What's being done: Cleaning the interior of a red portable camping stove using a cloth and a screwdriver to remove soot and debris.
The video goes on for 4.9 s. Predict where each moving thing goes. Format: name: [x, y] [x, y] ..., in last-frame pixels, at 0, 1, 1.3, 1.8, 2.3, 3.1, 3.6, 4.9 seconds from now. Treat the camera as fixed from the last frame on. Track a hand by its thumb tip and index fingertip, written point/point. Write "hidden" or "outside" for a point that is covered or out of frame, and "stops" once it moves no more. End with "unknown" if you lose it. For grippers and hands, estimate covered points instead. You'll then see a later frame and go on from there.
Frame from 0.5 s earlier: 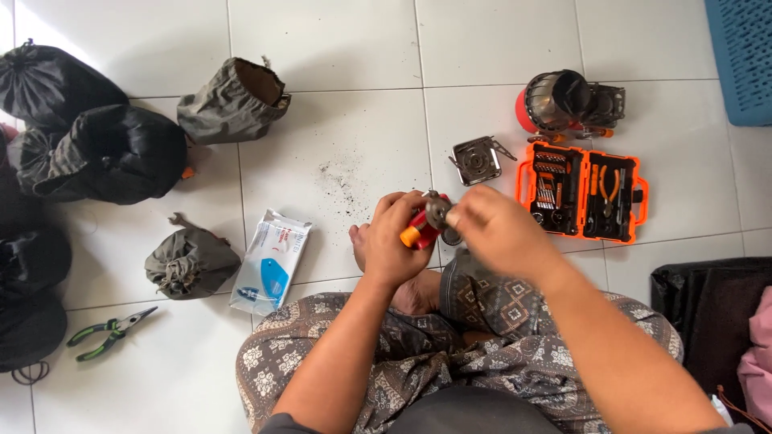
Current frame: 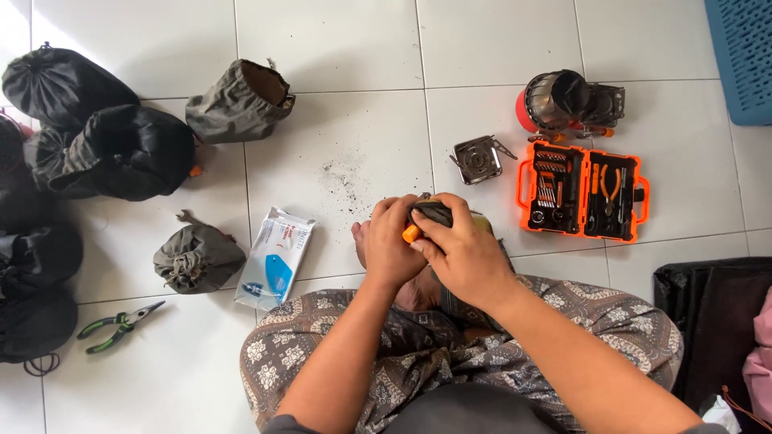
red portable camping stove: [417, 222] [434, 215] [422, 206] [403, 215] [410, 214] [401, 206] stops
olive green cleaning cloth: [444, 217] [493, 246] [495, 217] [416, 234] [448, 216] [424, 234] [421, 238] [435, 250]
left hand: [420, 237]/[420, 201] [410, 195]/[417, 214] [376, 186]/[410, 203] [374, 187]/[392, 206] [379, 184]/[395, 205] [364, 183]/[386, 203] [361, 180]/[383, 200] [362, 178]/[390, 197]
right hand: [414, 240]/[413, 213] [514, 187]/[508, 172] [498, 193]/[488, 169] [410, 222]/[411, 208] [445, 215]/[433, 199] [424, 214]/[421, 212] [406, 226]/[405, 204] [441, 216]/[433, 209]

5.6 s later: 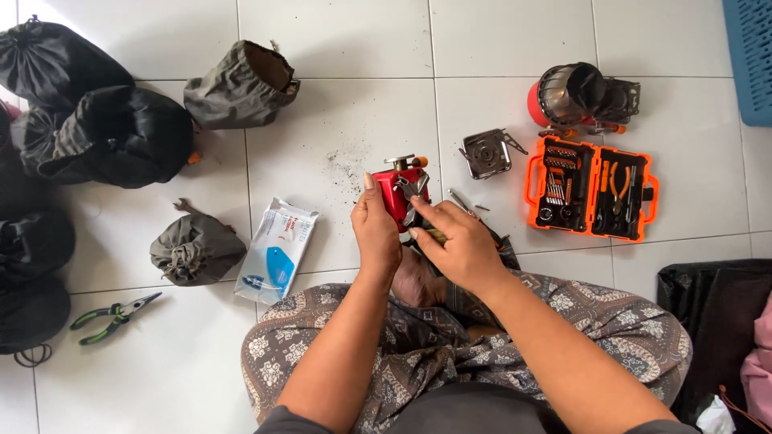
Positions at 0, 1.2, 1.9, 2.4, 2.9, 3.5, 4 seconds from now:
red portable camping stove: [402, 197] [407, 204] [405, 204] [417, 206] [424, 208] [399, 201] [394, 196]
olive green cleaning cloth: [428, 237] [424, 239] [429, 227] [441, 224] [490, 234] [420, 225] [427, 234]
left hand: [366, 175]/[394, 197] [386, 182]/[408, 209] [368, 181]/[393, 203] [394, 178]/[412, 207] [386, 178]/[408, 197] [359, 181]/[381, 193] [354, 181]/[373, 192]
right hand: [417, 231]/[412, 202] [418, 207]/[420, 203] [418, 215]/[416, 196] [423, 223]/[436, 199] [479, 195]/[479, 181] [419, 218]/[415, 214] [421, 213]/[415, 208]

